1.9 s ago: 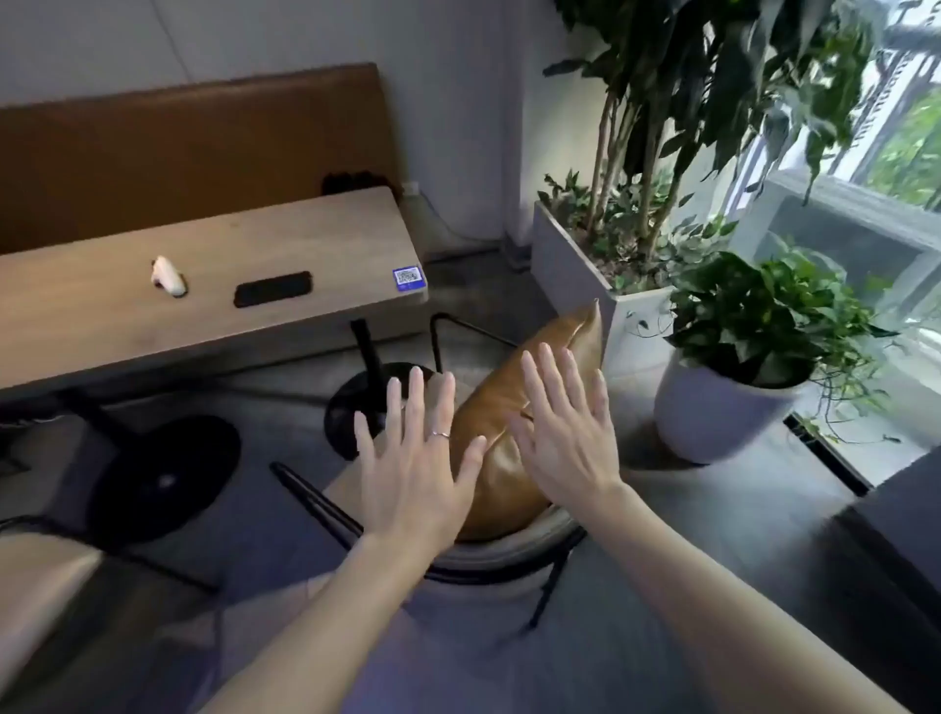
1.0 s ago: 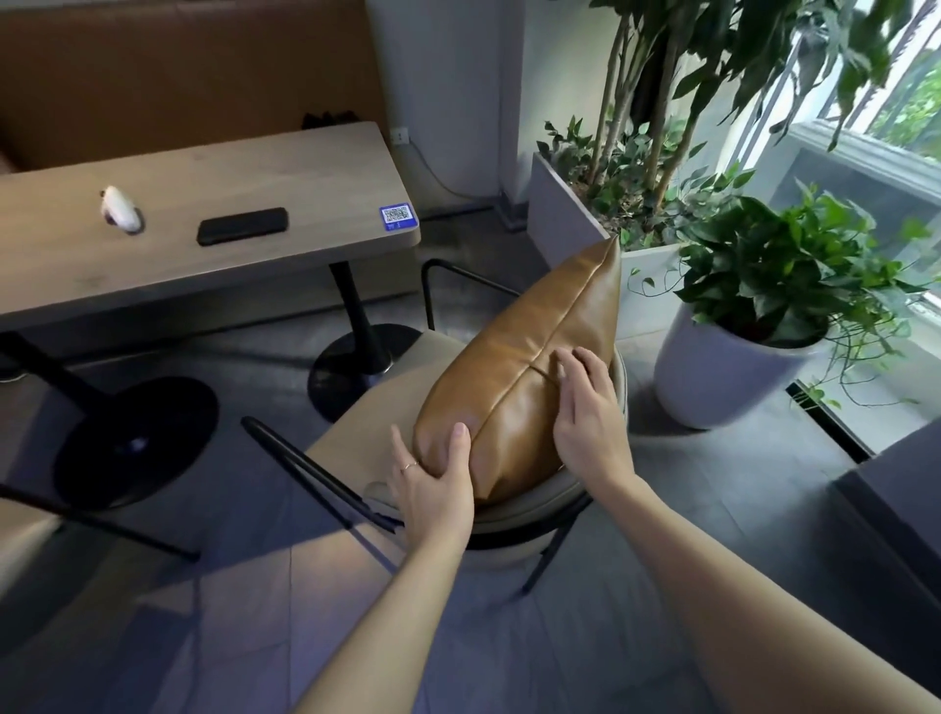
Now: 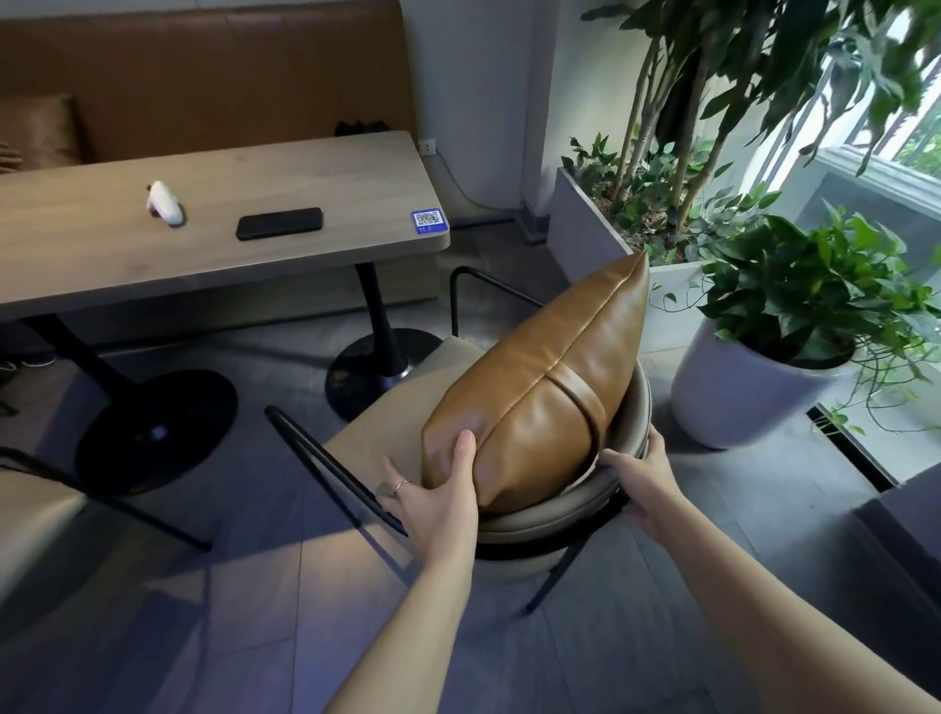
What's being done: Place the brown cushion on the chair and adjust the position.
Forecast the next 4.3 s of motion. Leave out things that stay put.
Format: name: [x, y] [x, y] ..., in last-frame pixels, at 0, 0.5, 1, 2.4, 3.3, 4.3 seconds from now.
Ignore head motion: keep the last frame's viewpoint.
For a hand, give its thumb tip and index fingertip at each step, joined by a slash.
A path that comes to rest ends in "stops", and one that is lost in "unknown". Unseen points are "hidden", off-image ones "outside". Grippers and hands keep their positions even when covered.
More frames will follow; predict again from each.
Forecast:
brown leather cushion: [538, 387] [479, 406] [404, 417] [347, 352] [343, 344] [333, 357]
beige chair with black frame: [473, 459] [434, 480] [370, 494] [339, 415] [367, 412] [367, 430]
left hand: [467, 431]/[387, 455] [382, 432]/[308, 451] [288, 421]/[233, 425] [219, 329]/[236, 369] [410, 421]/[381, 317] [397, 441]/[369, 337]
right hand: [590, 459]/[634, 422] [526, 475]/[579, 446] [446, 488]/[519, 472] [362, 411]/[445, 414] [424, 382]/[473, 371] [419, 407]/[471, 391]

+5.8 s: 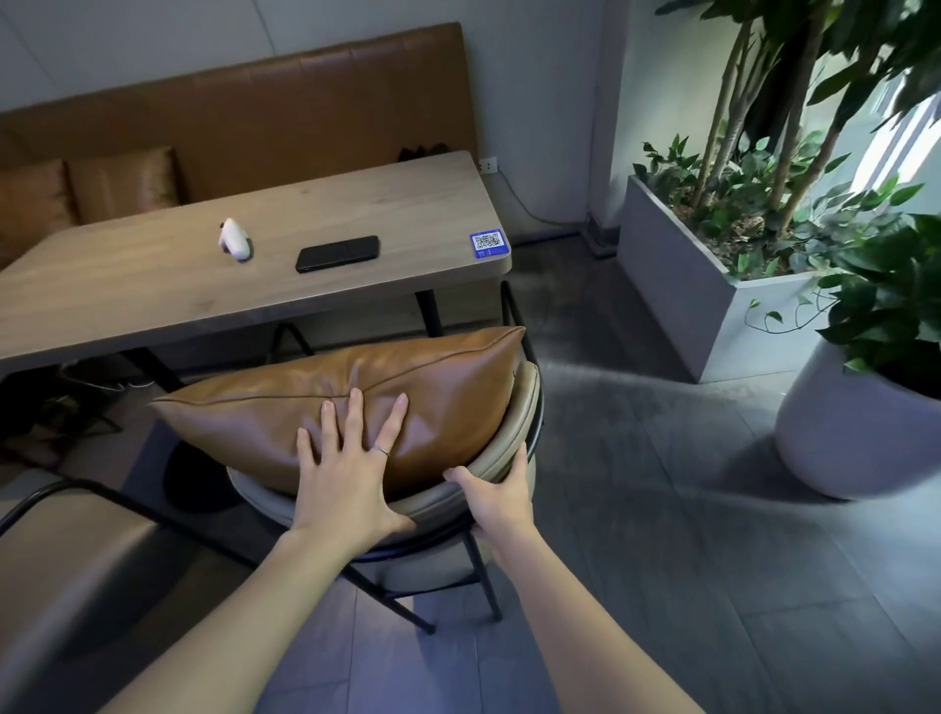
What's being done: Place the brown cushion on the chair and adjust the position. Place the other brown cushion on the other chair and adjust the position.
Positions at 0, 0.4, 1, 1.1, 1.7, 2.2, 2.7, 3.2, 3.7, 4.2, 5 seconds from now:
brown leather cushion: [353, 408] [355, 407] [350, 401] [350, 400] [360, 397] [397, 393] [428, 381] stops
beige chair with black frame: [394, 493] [397, 493] [391, 488] [392, 487] [402, 486] [438, 451] stops
beige chair with black frame: [62, 574] [62, 574] [62, 574] [62, 574] [62, 574] [62, 574] [62, 574] [62, 574] [62, 574] [62, 574] outside
left hand: [426, 512]/[393, 387] [431, 511]/[400, 387] [429, 492]/[396, 377] [431, 492]/[396, 376] [430, 493]/[399, 379] [271, 454]/[263, 426] unknown
right hand: [444, 471]/[524, 443] [449, 473]/[532, 444] [446, 458]/[525, 431] [448, 458]/[526, 431] [452, 455]/[515, 442] [363, 429]/[394, 408] unknown

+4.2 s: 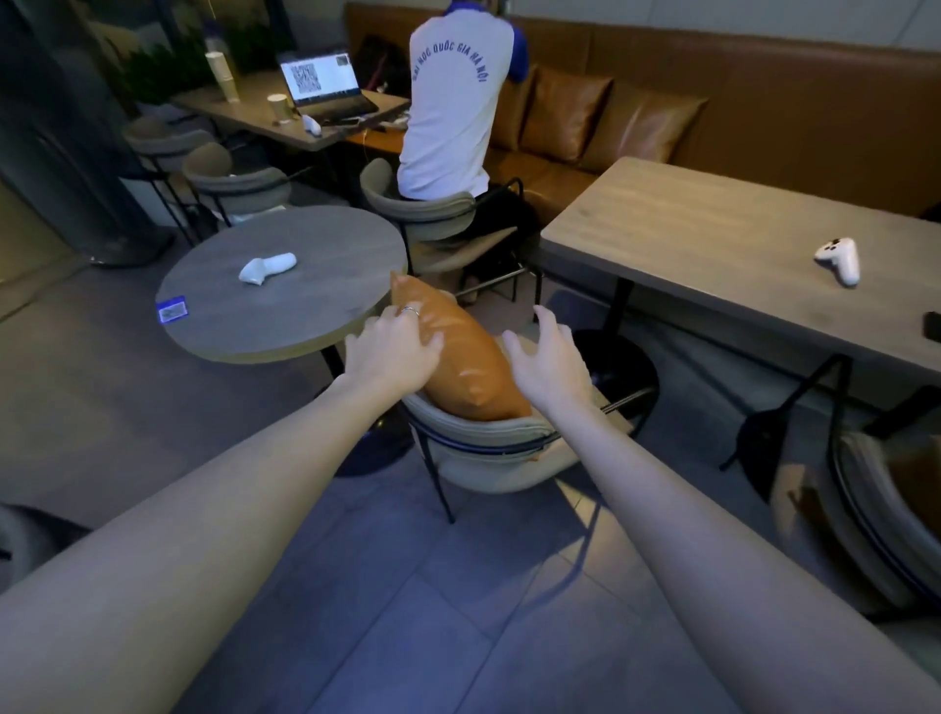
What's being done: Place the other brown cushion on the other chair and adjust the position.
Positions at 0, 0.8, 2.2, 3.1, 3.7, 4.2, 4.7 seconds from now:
tan-brown leather cushion: [459, 353] [469, 371] [531, 394] [558, 384] [571, 381] [587, 387] [599, 391]
beige chair with black frame: [507, 427] [506, 433] [545, 451] [558, 442] [573, 436] [582, 438] [592, 455]
left hand: [441, 329]/[416, 305] [433, 308]/[398, 323] [488, 332]/[436, 357] [516, 331]/[490, 354] [530, 329]/[503, 349] [508, 312]/[494, 331] [498, 299]/[491, 325]
right hand: [509, 326]/[537, 302] [509, 384]/[559, 428] [589, 418]/[600, 425] [618, 411]/[616, 421] [624, 409]/[654, 411] [542, 403]/[590, 423] [476, 361]/[495, 365]

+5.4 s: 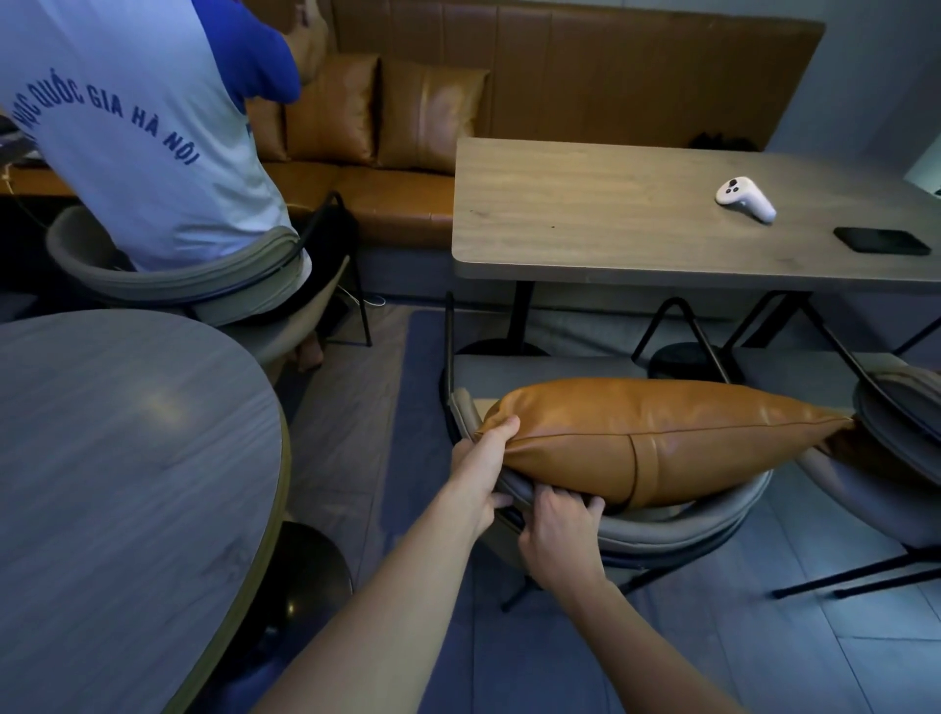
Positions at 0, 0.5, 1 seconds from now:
left hand: [520, 421]/[503, 436] [516, 403]/[495, 417] [517, 403]/[496, 419]
right hand: [533, 563]/[530, 536] [528, 492]/[526, 483] [515, 483]/[526, 480]

